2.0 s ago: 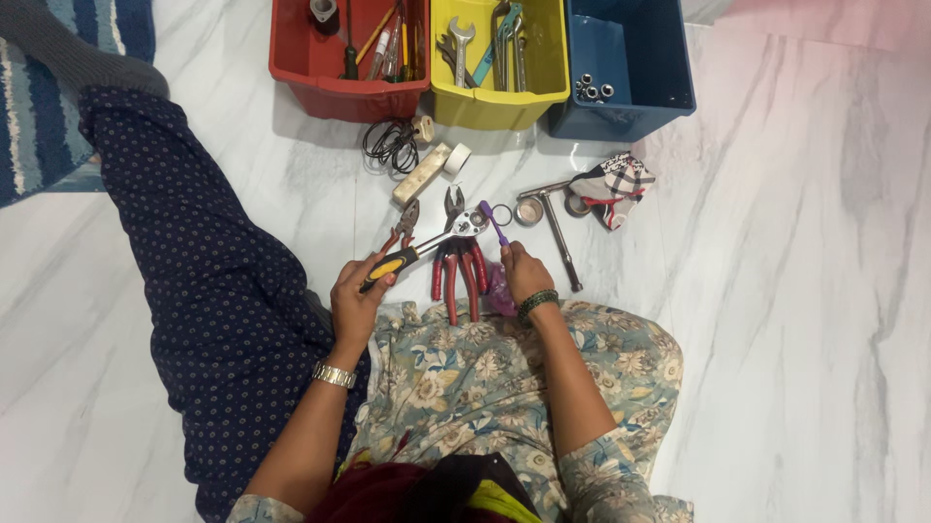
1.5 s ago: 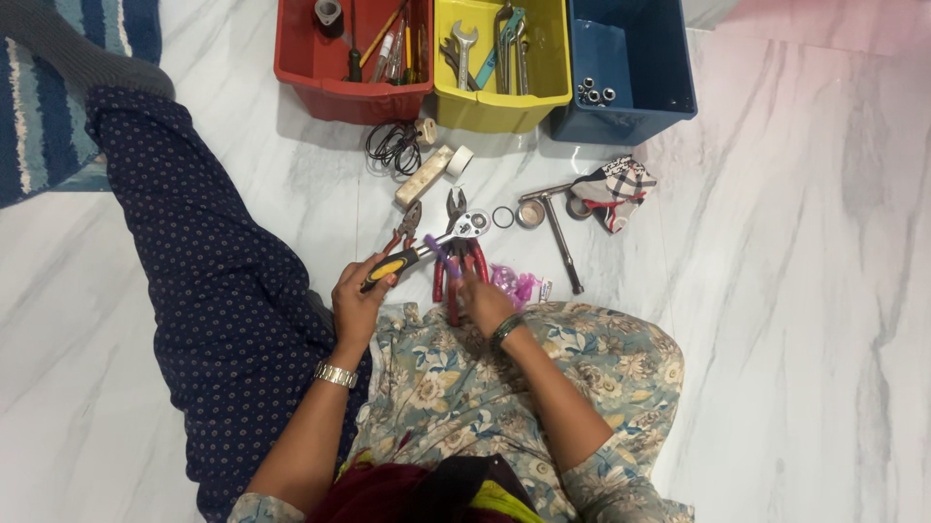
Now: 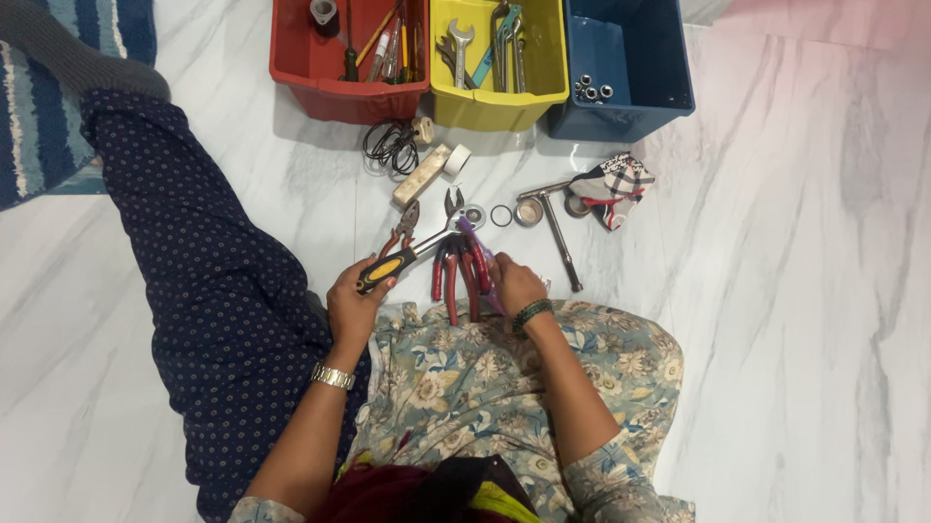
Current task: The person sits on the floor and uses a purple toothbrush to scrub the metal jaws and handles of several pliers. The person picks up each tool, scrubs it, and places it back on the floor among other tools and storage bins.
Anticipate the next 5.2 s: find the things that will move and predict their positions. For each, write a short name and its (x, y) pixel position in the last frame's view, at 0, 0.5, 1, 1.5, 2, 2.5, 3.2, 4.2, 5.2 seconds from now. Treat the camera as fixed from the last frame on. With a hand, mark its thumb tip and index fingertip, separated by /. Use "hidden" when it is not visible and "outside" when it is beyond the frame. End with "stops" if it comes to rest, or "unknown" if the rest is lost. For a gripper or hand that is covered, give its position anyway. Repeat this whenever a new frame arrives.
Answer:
purple toothbrush: (479, 244) (490, 238) (528, 216) (530, 224) (526, 249) (514, 247) (499, 244) (479, 260) (482, 256)
ratchet wrench with black and yellow handle: (420, 248) (428, 254) (420, 230) (579, 75) (597, 46) (575, 61) (577, 75) stops
left hand: (394, 281)/(372, 261) (422, 302)/(398, 283) (430, 281)/(422, 291) (576, 113)/(563, 135) (612, 58)/(606, 78) (586, 78)/(571, 81) (581, 88)/(571, 94) (372, 276)/(369, 277) (425, 276)/(422, 278)
right hand: (491, 260)/(497, 266) (499, 255)/(505, 262) (535, 238)/(536, 244) (539, 244)/(540, 250) (532, 258)/(534, 264) (507, 306)/(509, 312) (515, 264)/(518, 269) (486, 278)/(495, 284) (491, 271)/(498, 278)

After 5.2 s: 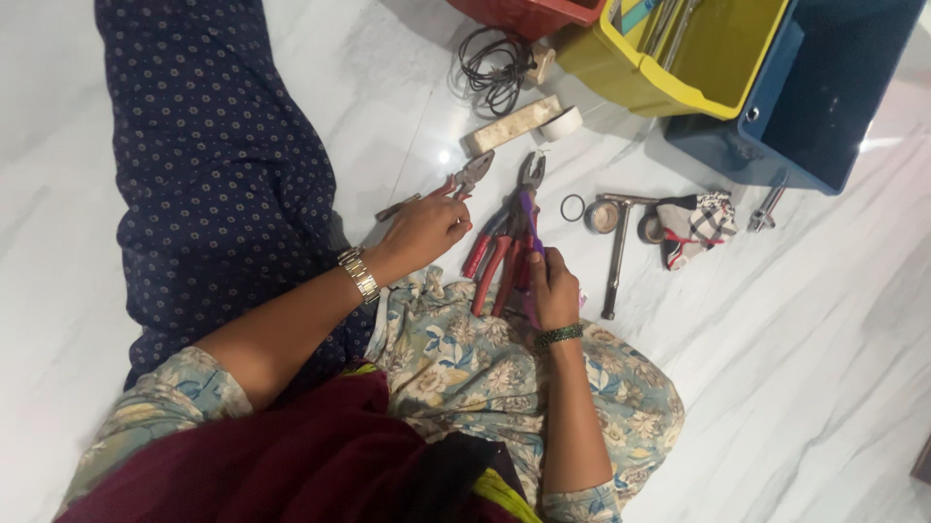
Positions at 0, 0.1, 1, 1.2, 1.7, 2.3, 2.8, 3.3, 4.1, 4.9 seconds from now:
purple toothbrush: (532, 230) (532, 229) (526, 218) (508, 217) (476, 194) (498, 180) (513, 198) (529, 217) (586, 242) (478, 278)
chrome sliding T-bar socket handle: (772, 196) (772, 196) (772, 196) (772, 196) (777, 216) (785, 247) (673, 359) (507, 317) (571, 249) (434, 301)
plaid cloth face mask: (695, 225) (695, 225) (695, 225) (695, 225) (695, 225) (690, 228) (679, 244) stops
left hand: (466, 225)/(461, 224) (468, 223)/(461, 222) (657, 247)/(649, 243) (709, 254)/(706, 250) (718, 247)/(737, 226) (738, 288)/(740, 283) (681, 300)/(681, 307) (437, 229)/(433, 236) (491, 319)/(492, 312) (464, 262)/(477, 263)
right hand: (537, 252)/(536, 259) (539, 251)/(538, 256) (521, 263)/(514, 265) (518, 256)/(511, 251) (508, 266)/(502, 258) (508, 253)/(508, 240) (503, 227)/(514, 207) (524, 244)/(530, 227) (577, 271)/(565, 243) (471, 309)/(458, 287)

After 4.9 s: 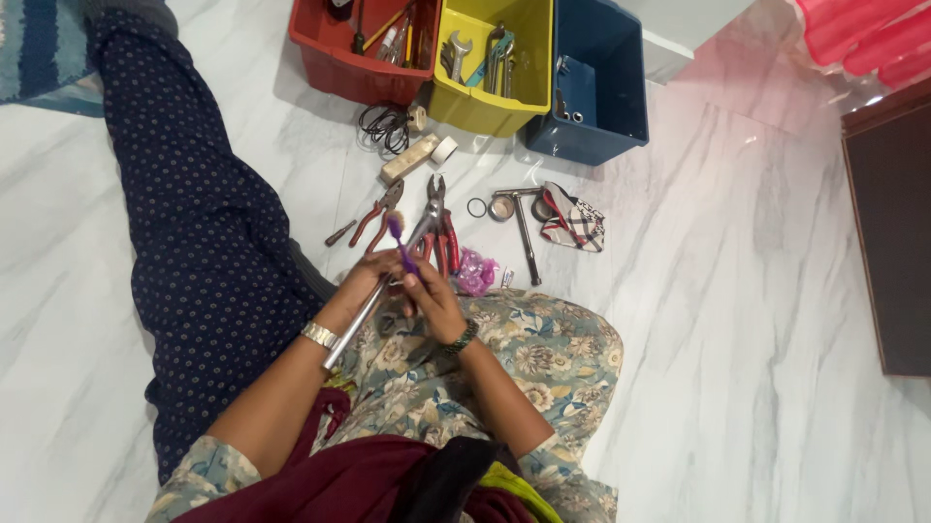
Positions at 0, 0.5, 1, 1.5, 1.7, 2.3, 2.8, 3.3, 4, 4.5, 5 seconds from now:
purple toothbrush: (406, 254) (488, 240) (532, 232) (519, 227) (509, 222) (449, 234) (431, 240) (392, 272) (405, 259) (379, 301) (405, 267)
chrome sliding T-bar socket handle: (381, 288) (402, 299) (446, 284) (445, 280) (439, 270) (383, 226) (389, 228) (387, 231) (392, 231) stops
left hand: (399, 259)/(411, 261) (421, 279)/(437, 274) (425, 316)/(426, 328) (406, 314)/(409, 319) (397, 303)/(401, 306) (359, 263)/(363, 264) (369, 268)/(368, 265) (336, 245)/(364, 259) (349, 255)/(369, 264) stops
right hand: (408, 277)/(395, 269) (470, 252)/(469, 256) (509, 237)/(509, 229) (506, 234)/(489, 243) (502, 234)/(488, 241) (454, 248)/(443, 252) (443, 254)/(440, 257) (413, 283)/(409, 289) (419, 269)/(417, 276) (401, 308)/(396, 311) (421, 275)/(420, 283)

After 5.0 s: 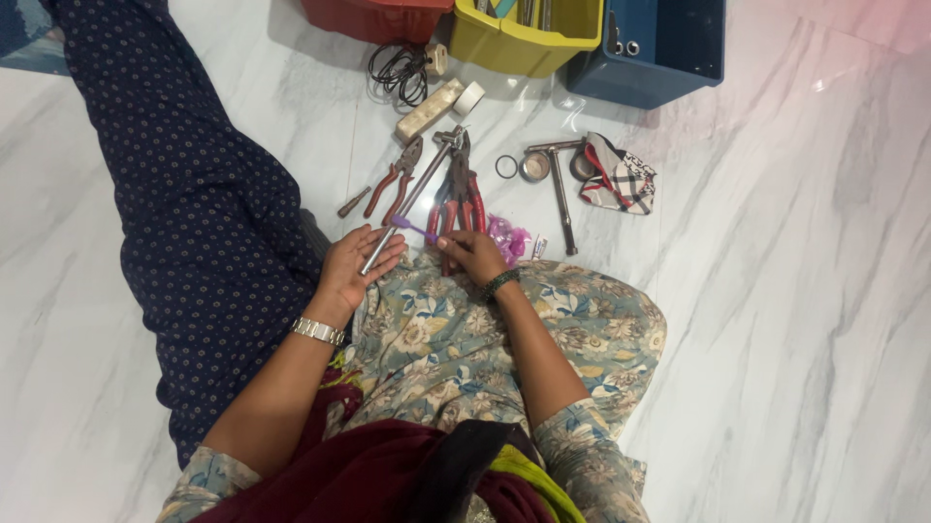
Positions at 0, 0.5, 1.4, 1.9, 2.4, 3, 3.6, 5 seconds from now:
purple toothbrush: (422, 232) (422, 234) (418, 224) (414, 237) (421, 233) (443, 213) (462, 198) (454, 200)
chrome sliding T-bar socket handle: (409, 203) (408, 204) (408, 202) (410, 200) (404, 200) (405, 219) (389, 249) (389, 251)
left hand: (366, 227)/(388, 232) (372, 233)/(389, 236) (389, 248)/(384, 237) (389, 247)/(386, 241) (385, 243)/(390, 243) (398, 252)/(392, 240) (392, 252)/(378, 287) (396, 257)/(391, 271)
right hand: (440, 242)/(439, 249) (438, 242)/(436, 257) (441, 243)/(441, 224) (437, 254)/(435, 241) (440, 250)/(438, 237) (454, 234)/(456, 221) (471, 220)/(475, 204) (469, 226)/(472, 211)

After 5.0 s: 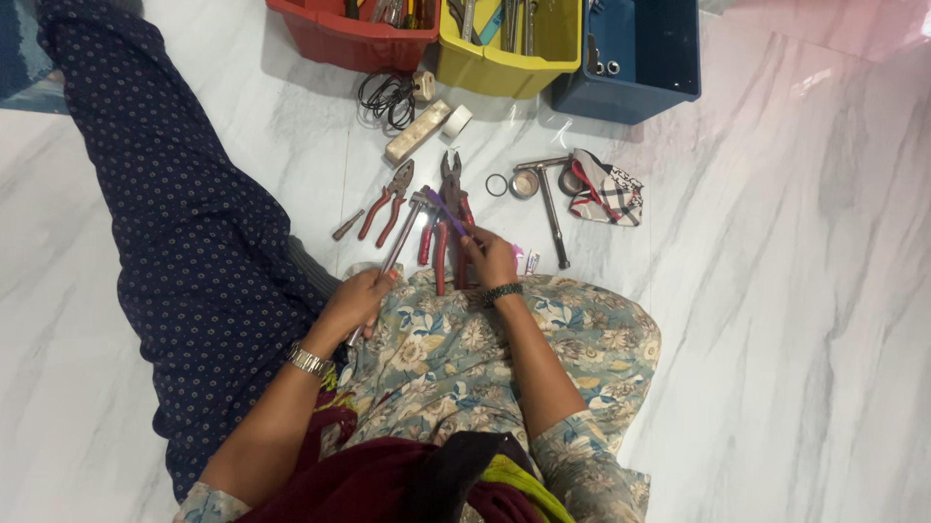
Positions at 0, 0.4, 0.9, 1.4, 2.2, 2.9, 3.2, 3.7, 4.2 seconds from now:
left hand: (394, 274)/(390, 288) (392, 274)/(391, 284) (391, 273)/(395, 290) (393, 263)/(392, 292) (386, 256)/(381, 283) (383, 254)/(376, 284) (382, 254)/(378, 285) (382, 254)/(408, 267) (383, 259)/(407, 271)

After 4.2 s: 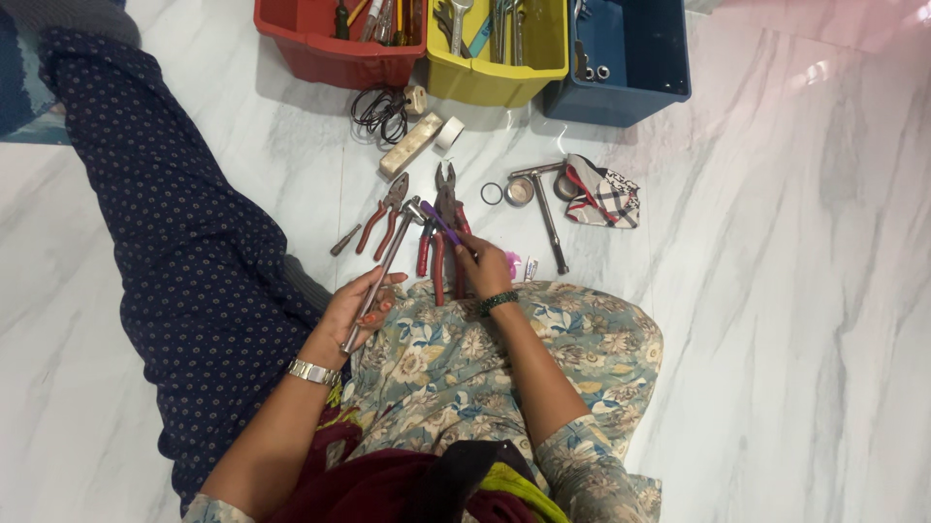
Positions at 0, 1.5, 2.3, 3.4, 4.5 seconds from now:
chrome sliding T-bar socket handle: (380, 278) (378, 286) (384, 287) (382, 283) (381, 296)
left hand: (379, 268)/(404, 278) (387, 272)/(384, 290) (393, 274)/(390, 295) (389, 269)/(386, 297) (384, 265)/(377, 297)

